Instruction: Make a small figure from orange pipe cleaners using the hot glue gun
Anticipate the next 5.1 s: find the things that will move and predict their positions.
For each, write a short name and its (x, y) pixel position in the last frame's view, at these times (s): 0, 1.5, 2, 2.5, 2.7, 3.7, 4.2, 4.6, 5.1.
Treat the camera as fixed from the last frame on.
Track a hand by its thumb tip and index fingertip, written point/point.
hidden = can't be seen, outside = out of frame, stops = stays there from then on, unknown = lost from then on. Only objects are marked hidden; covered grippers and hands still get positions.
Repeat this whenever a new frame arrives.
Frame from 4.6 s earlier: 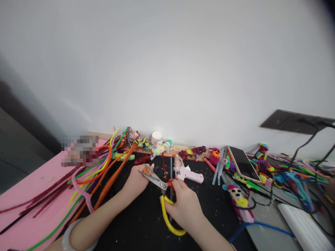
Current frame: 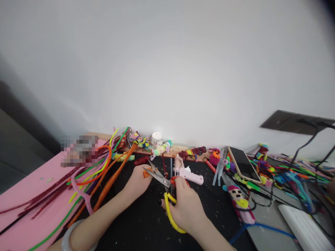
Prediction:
right hand: (166, 198)/(173, 189) (168, 194)/(174, 191) (166, 200)/(170, 190) (169, 198)/(172, 192) (169, 198)/(172, 194) (167, 200)/(170, 194) (167, 198)/(170, 196) (169, 196)/(175, 187) (166, 201)/(171, 192)

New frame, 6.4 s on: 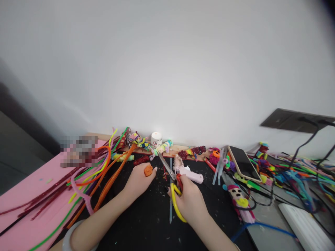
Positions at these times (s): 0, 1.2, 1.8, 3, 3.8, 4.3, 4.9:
scissors with yellow and red handles: (174, 180) (173, 181) (173, 180) (178, 175) (179, 163) (177, 167) (176, 167)
left hand: (155, 168)/(147, 175) (157, 166)/(153, 179) (157, 168)/(155, 172) (163, 174)/(160, 171) (164, 168)/(160, 177) (162, 167)/(159, 176) (160, 169)/(163, 175)
right hand: (173, 189)/(177, 187) (172, 190)/(176, 185) (172, 189)/(176, 185) (178, 183)/(181, 180) (179, 169)/(185, 170) (177, 177)/(178, 171) (177, 179)/(178, 172)

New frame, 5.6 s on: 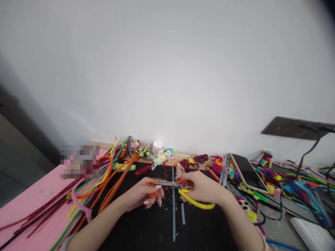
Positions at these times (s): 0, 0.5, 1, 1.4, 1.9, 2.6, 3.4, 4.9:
scissors with yellow and red handles: (179, 185) (178, 186) (178, 178) (175, 185) (176, 186) (176, 186) hidden (172, 189)
small orange pipe cleaner figure: (153, 187) (152, 187) (152, 184) (151, 185) (150, 187) (149, 195) (148, 196) (147, 198)
left hand: (162, 187)/(163, 197) (162, 186)/(162, 197) (162, 186)/(159, 195) (162, 187)/(153, 196) (162, 189)/(152, 196) (161, 189)/(152, 196) (161, 191)/(151, 198) (160, 195)/(152, 198)

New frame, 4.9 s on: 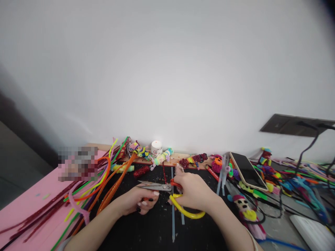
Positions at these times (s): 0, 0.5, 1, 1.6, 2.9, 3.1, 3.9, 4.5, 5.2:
scissors with yellow and red handles: (171, 189) (172, 187) (185, 171) (153, 197) (150, 213) stops
small orange pipe cleaner figure: (146, 199) (152, 189) (154, 178) (148, 176) (172, 185) (172, 182) (169, 180) (174, 175) (170, 173)
dark red pipe cleaner roll: (141, 172) (141, 172) (141, 172) (141, 172) (141, 172) (141, 172) (141, 172) (146, 169) (162, 182)
left hand: (159, 195)/(151, 199) (160, 195)/(150, 198) (158, 181)/(160, 171) (152, 178)/(152, 169) (172, 184)/(171, 191) (172, 185)/(172, 180) (165, 186)/(171, 176) (151, 170)/(151, 165) (168, 185)/(166, 172)
right hand: (172, 201)/(180, 192) (176, 193)/(180, 190) (188, 179)/(194, 183) (160, 219)/(156, 200) (176, 180)/(178, 185) (178, 180)/(177, 180) (174, 185)/(172, 176) (179, 181)/(178, 173) (173, 174)/(172, 170)

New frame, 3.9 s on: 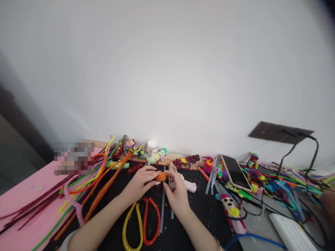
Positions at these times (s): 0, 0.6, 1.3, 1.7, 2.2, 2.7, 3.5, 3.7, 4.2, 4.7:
small orange pipe cleaner figure: (161, 177) (167, 173) (163, 171) (161, 172) (168, 172) (164, 177) stops
dark red pipe cleaner roll: (136, 168) (140, 166) (154, 178) (154, 179) (142, 165) stops
left hand: (158, 182)/(164, 174) (145, 167)/(146, 163) (160, 182)/(160, 170) (161, 182)/(160, 170) (147, 165)/(145, 158) (158, 186)/(160, 171) (159, 181)/(159, 174) (160, 179)/(158, 176) (158, 176)/(159, 174) (161, 183)/(161, 174)
right hand: (166, 182)/(165, 173) (171, 179)/(171, 171) (166, 172)/(165, 168) (165, 174)/(165, 172) (171, 175)/(171, 166) (168, 177)/(170, 173) (165, 180)/(163, 176) (165, 180)/(163, 175) (166, 178)/(163, 176) (167, 176)/(164, 175)

